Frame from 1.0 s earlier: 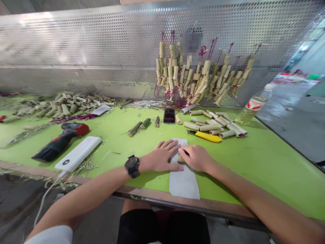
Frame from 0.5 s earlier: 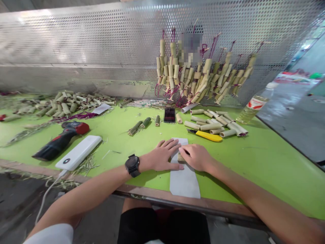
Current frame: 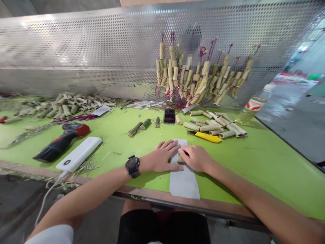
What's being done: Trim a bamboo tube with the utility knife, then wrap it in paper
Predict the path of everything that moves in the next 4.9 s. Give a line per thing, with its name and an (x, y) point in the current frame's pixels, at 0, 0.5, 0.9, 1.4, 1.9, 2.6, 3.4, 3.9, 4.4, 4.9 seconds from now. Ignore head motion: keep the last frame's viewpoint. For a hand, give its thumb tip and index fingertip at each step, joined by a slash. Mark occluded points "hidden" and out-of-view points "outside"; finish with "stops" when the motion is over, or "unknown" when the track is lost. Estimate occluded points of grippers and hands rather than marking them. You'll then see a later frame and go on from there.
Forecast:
short bamboo tube: (181, 159) (179, 161) (179, 160) (185, 151) (181, 159) (183, 153) (178, 162) (186, 151) (178, 162) (185, 152)
right hand: (179, 150)/(183, 159) (179, 149)/(183, 155) (179, 150)/(183, 155) (183, 145)/(187, 151) (180, 149)/(183, 155) (182, 145)/(186, 151) (178, 151)/(183, 157) (184, 145)/(189, 151) (178, 151)/(182, 157) (183, 145)/(189, 153)

